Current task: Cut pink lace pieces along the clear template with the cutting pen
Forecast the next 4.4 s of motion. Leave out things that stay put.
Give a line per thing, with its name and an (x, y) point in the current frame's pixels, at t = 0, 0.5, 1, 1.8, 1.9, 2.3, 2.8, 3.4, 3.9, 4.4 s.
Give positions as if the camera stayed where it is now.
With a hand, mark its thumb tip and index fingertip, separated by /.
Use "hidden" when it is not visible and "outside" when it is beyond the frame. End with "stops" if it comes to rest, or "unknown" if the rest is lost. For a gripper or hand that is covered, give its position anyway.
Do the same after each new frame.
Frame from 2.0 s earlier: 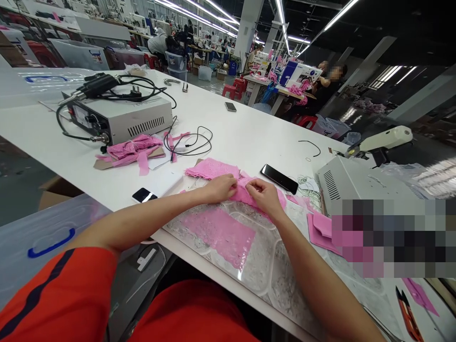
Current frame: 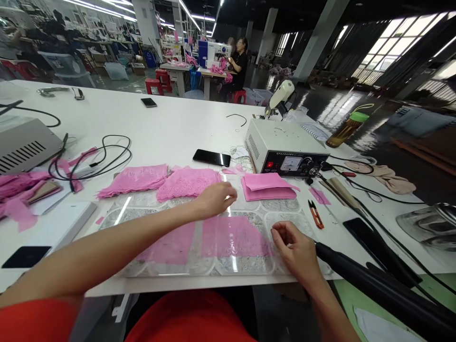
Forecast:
plain pink fabric piece: hidden hidden (268, 180) (266, 179) (266, 179) (264, 179) (253, 202) (235, 234) (234, 235) (232, 233)
left hand: (234, 198)/(234, 202) (257, 188)/(255, 184) (256, 182)/(254, 180) (257, 181)/(255, 177) (258, 180)/(255, 176) (260, 179)/(260, 179) (242, 195)/(245, 200) (217, 249)/(218, 253) (217, 248)/(217, 256) (215, 243)/(218, 249)
right hand: (272, 230)/(273, 231) (276, 209)/(275, 211) (270, 190)/(266, 187) (263, 182)/(260, 185) (264, 182)/(260, 185) (265, 179)/(261, 182) (266, 200)/(263, 199) (264, 250)/(255, 247) (270, 254)/(262, 250) (245, 249)/(241, 244)

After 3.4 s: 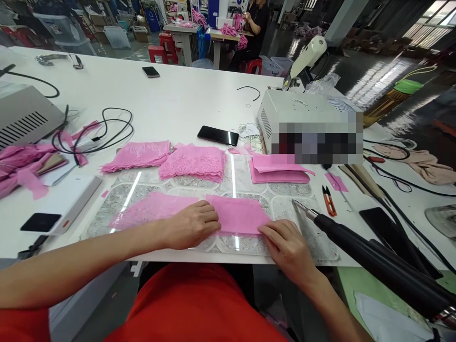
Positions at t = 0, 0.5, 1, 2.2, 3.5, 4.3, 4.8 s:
plain pink fabric piece: hidden hidden hidden (184, 218) (175, 218) (153, 213) (153, 213)
left hand: (217, 228)/(218, 232) (217, 227)/(217, 235) (215, 223)/(218, 229) (155, 213)/(162, 205) (149, 226)/(161, 210) (205, 231)/(221, 216) (201, 233)/(216, 217)
right hand: (266, 233)/(257, 229) (271, 237)/(264, 232) (246, 231)/(242, 225) (184, 211)/(177, 213) (190, 240)/(187, 247) (273, 234)/(266, 224) (271, 233)/(266, 222)

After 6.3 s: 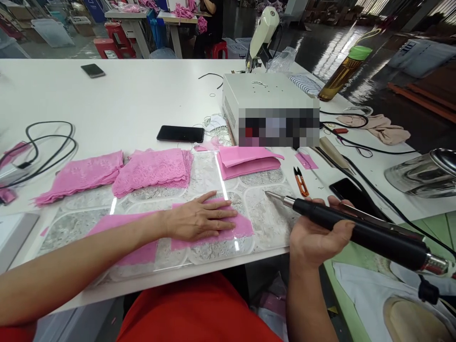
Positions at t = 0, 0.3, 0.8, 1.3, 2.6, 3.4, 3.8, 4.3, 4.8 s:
black cutting pen with metal tip: (360, 233) (383, 251) (372, 251) (372, 251) (276, 256) (216, 267) (214, 270) (210, 268) (188, 276)
right hand: (348, 219)/(347, 205) (376, 242)/(352, 221) (345, 240)/(330, 225) (345, 239)/(329, 227) (274, 250)/(262, 235) (206, 256)/(200, 242) (205, 256)/(198, 244) (198, 257)/(198, 246) (184, 269)/(182, 252)

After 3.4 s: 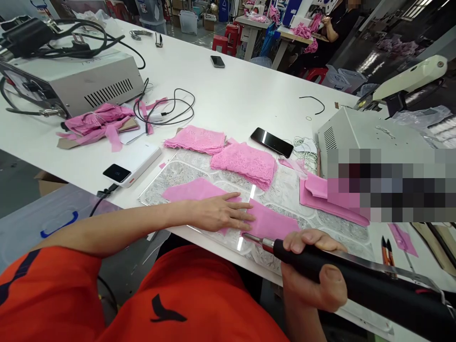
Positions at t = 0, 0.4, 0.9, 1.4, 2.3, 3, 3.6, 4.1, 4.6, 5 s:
black cutting pen with metal tip: (360, 285) (357, 286) (356, 282) (334, 275) (318, 265) (288, 240) (211, 204) (193, 195) (185, 193) (184, 194)
left hand: (230, 222)/(252, 234) (231, 223)/(251, 235) (233, 221)/(252, 229) (206, 229)/(223, 226) (206, 232)/(221, 222) (160, 195)/(186, 196) (159, 193)/(182, 196) (162, 195)/(186, 193) stops
right hand: (326, 265)/(318, 248) (324, 264)/(317, 249) (320, 260)/(316, 250) (309, 262)/(303, 246) (293, 255)/(288, 239) (281, 236)/(282, 215) (192, 195)/(200, 185) (174, 189)/(183, 176) (165, 187)/(176, 179) (165, 188)/(175, 181)

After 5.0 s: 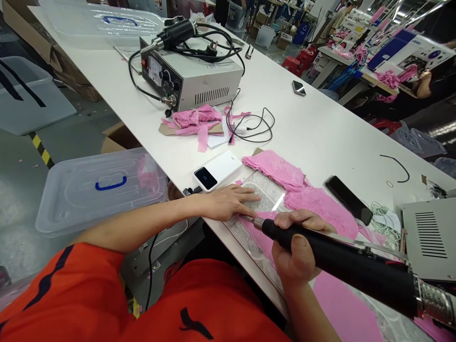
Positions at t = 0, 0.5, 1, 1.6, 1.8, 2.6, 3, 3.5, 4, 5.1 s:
black cutting pen with metal tip: (338, 262) (397, 271) (404, 256) outside outside outside outside (454, 285) (397, 248) (390, 246)
left hand: (234, 210)/(256, 217) (229, 205)/(257, 214) (261, 232)/(272, 228) (297, 272)/(306, 255) (300, 275)/(307, 257) (302, 276)/(311, 258) (301, 280)/(309, 258) (281, 253)/(288, 242) (242, 227)/(253, 220) (236, 221)/(247, 216)
right hand: (294, 232)/(306, 229) (341, 234)/(351, 232) (359, 224)/(369, 223) outside outside (443, 304)/(451, 299) (425, 295)/(444, 303) (390, 242)/(401, 243) (354, 220)/(361, 220) (347, 219)/(355, 219)

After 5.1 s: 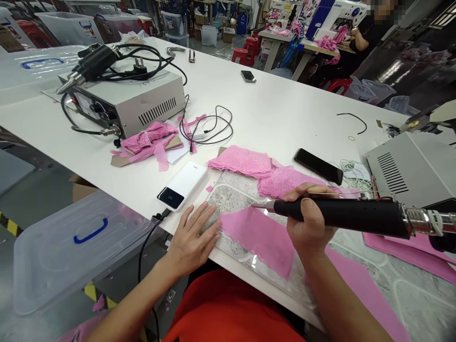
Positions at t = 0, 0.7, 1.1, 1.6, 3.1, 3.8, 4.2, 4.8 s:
black cutting pen with metal tip: (341, 214) (347, 219) (335, 218) (299, 220) (311, 216) (333, 209) (326, 208) (392, 222)
right hand: (302, 198)/(309, 195) (302, 202)/(309, 199) (293, 204)/(299, 201) (260, 210)/(268, 204) (273, 205)/(280, 203) (294, 198)/(299, 198) (290, 198)/(297, 196) (342, 204)/(349, 203)

